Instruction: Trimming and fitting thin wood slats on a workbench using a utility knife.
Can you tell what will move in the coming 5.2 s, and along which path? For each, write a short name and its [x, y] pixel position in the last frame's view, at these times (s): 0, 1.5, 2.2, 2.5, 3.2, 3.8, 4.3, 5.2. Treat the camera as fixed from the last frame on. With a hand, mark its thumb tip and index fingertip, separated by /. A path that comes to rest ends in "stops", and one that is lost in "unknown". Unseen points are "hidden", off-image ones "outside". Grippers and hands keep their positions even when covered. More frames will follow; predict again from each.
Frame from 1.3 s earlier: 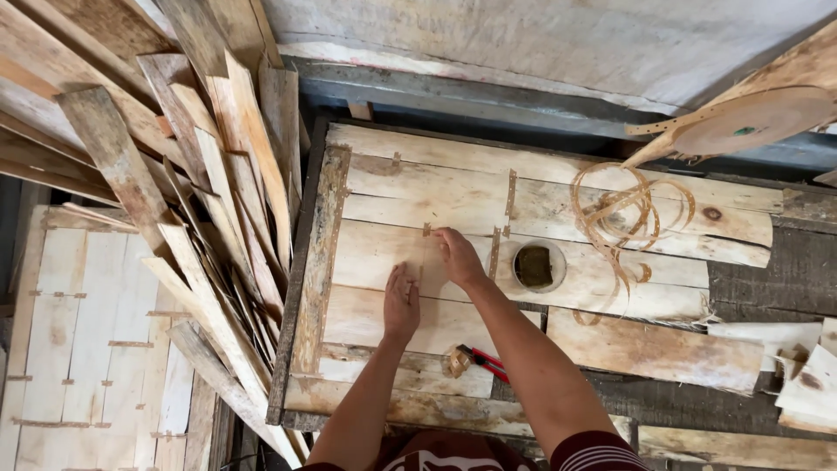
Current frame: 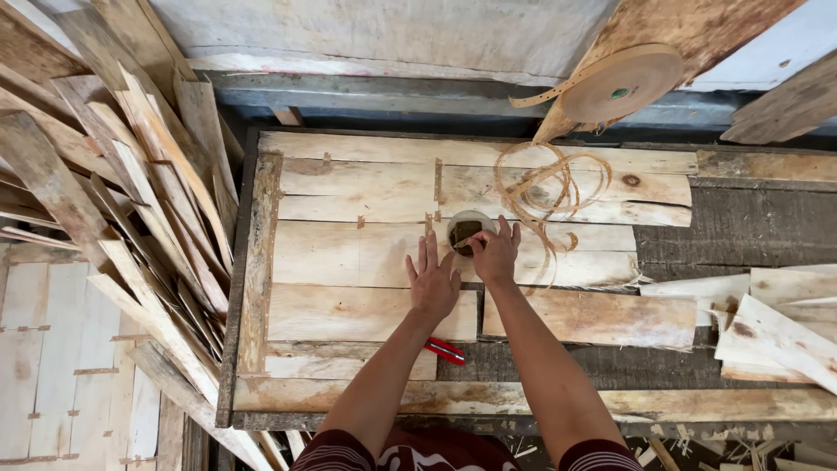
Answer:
short piece of brown tape: [464, 242] [478, 226] [392, 277] [362, 274] [353, 265] [356, 267] [360, 282] [357, 289]
left hand: [458, 272]/[452, 251] [470, 253]/[463, 234] [348, 299]/[339, 267] stops
right hand: [469, 240]/[473, 240] [490, 223]/[493, 221] [396, 274]/[398, 272] [366, 272]/[370, 259] [355, 263]/[355, 243] [359, 263]/[358, 248] [364, 275]/[368, 272] [360, 282]/[361, 280]

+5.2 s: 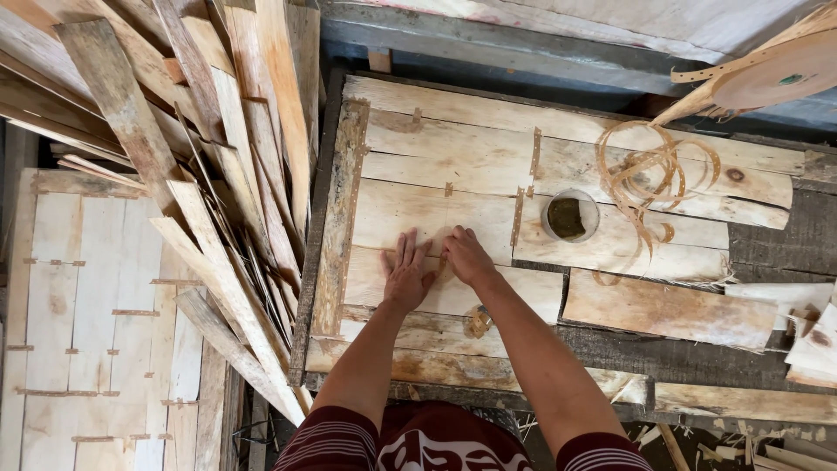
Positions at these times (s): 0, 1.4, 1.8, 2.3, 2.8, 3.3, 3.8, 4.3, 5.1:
right hand: [446, 255]/[447, 253] [445, 251]/[447, 246] [449, 252]/[448, 245] [448, 249]/[456, 232] [440, 250]/[456, 242] [445, 258]/[454, 243] [444, 273]/[454, 248] [437, 269]/[450, 239] [444, 262]/[460, 250]

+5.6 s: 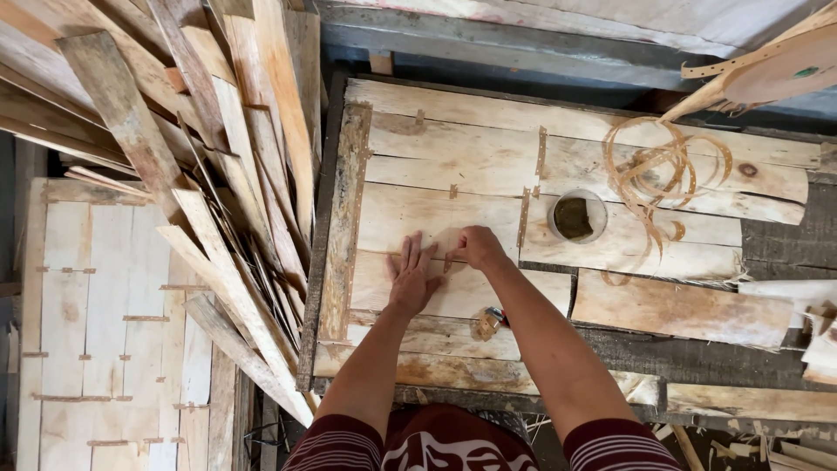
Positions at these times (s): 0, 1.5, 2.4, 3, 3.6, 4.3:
red utility knife: [498, 317] [498, 317] [498, 317] [493, 305] [566, 277] [552, 282]
crumpled wad of brown tape: [484, 326] [484, 326] [484, 326] [468, 309] [472, 252] [472, 252]
left hand: [442, 281]/[434, 244] [444, 282]/[436, 244] [458, 293]/[453, 270] [475, 324]/[473, 299] [494, 313]/[488, 283] [526, 323]/[514, 294]
right hand: [447, 259]/[464, 250] [450, 264]/[463, 245] [538, 308]/[539, 297] [525, 339]/[527, 316] [600, 303]/[605, 292] [604, 316]/[612, 299]

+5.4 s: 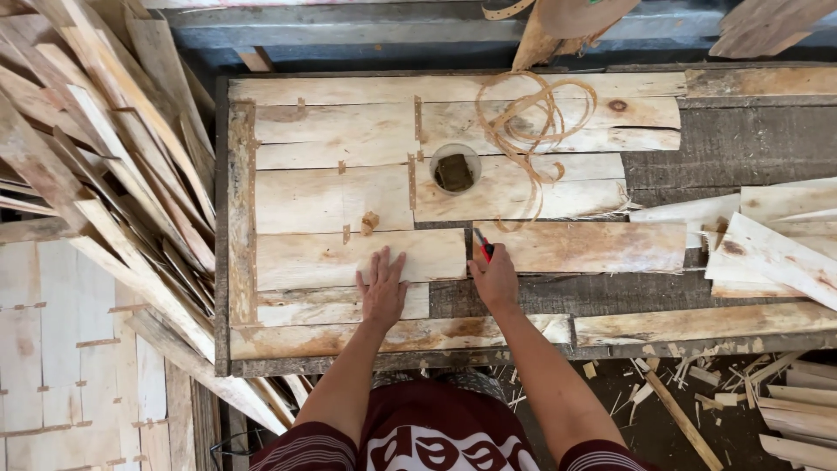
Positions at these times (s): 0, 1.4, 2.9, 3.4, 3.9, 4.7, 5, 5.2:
red utility knife: [485, 247] [474, 247] [428, 251] [433, 256] [443, 278] [443, 278] [443, 278] [437, 274]
right hand: [470, 262]/[492, 250] [467, 254]/[475, 245] [428, 264]/[437, 235] [438, 263]/[441, 259] [467, 254]/[480, 235] [471, 263]/[481, 234] [466, 266]/[471, 241] [438, 283]/[444, 268]

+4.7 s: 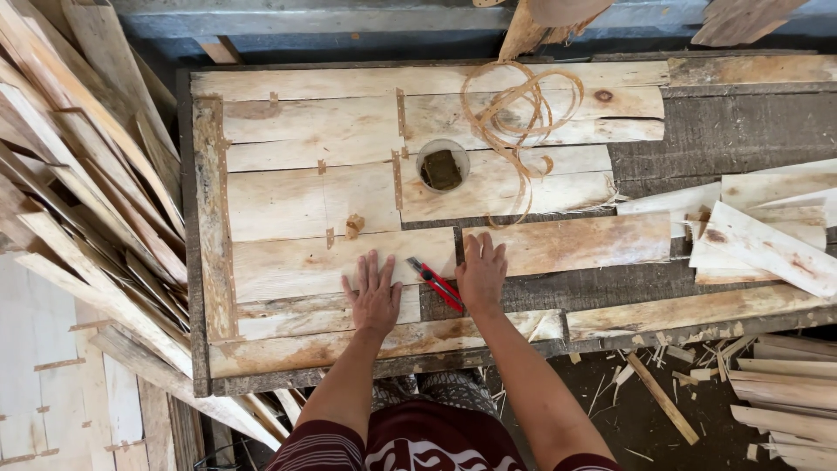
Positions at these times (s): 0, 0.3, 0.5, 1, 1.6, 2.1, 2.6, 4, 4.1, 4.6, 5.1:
red utility knife: [438, 285] [438, 285] [430, 280] [442, 291] [546, 270] [621, 218] [638, 187] [605, 198] [601, 197] [589, 181] [581, 183]
orange-tinted wood slat: [566, 245] [563, 245] [562, 251] [562, 251] [584, 257] [574, 244] [584, 244] stops
left hand: [399, 282]/[391, 256] [399, 284]/[391, 257] [398, 287]/[390, 259] [394, 293]/[390, 265] [505, 283]/[507, 266] [562, 234]/[563, 206] [583, 238]/[570, 207] [532, 208]/[528, 178] stops
right hand: [463, 266]/[472, 236] [458, 269]/[462, 244] [431, 290]/[436, 274] [443, 307]/[448, 291] [537, 282]/[547, 269] [619, 228]/[617, 215] [639, 199]/[634, 186] [604, 211]/[602, 197] [600, 210]/[598, 196] [588, 195]/[588, 179] [575, 194]/[575, 179]

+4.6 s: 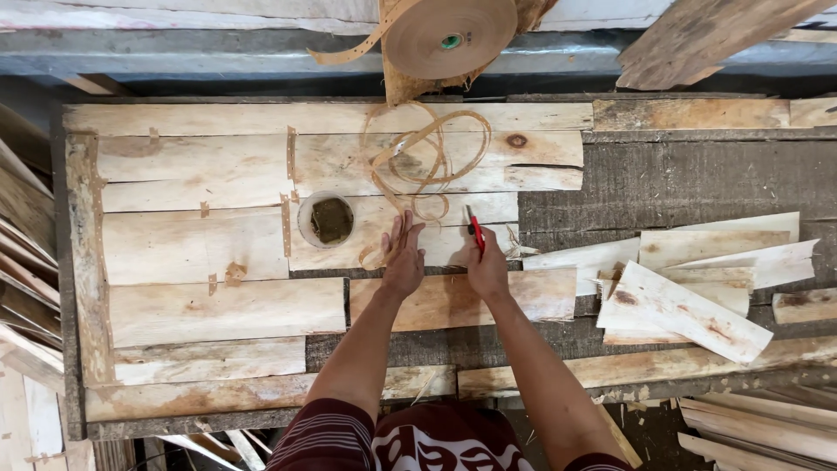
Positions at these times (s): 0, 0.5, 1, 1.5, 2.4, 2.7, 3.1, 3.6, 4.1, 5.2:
red utility knife: [475, 230] [463, 234] [452, 234] [458, 229] [375, 210] [350, 232] [461, 222] [442, 221] [443, 215] [440, 212]
long curled strip of brown tape: [421, 158] [421, 158] [421, 158] [421, 158] [402, 148] [388, 159] stops
left hand: [418, 250]/[422, 224] [417, 252]/[420, 221] [416, 255]/[427, 221] [418, 253]/[419, 224] [423, 260]/[421, 232] [419, 249]/[411, 214] [420, 250]/[409, 213] [420, 253]/[419, 217] stops
right hand: [475, 245]/[477, 226] [457, 244]/[462, 227] [452, 249]/[452, 224] [453, 241]/[457, 230] [378, 219]/[373, 199] [359, 242]/[353, 224] [454, 240]/[457, 219] [442, 241]/[451, 211] [439, 235]/[455, 205] [433, 230]/[452, 204]

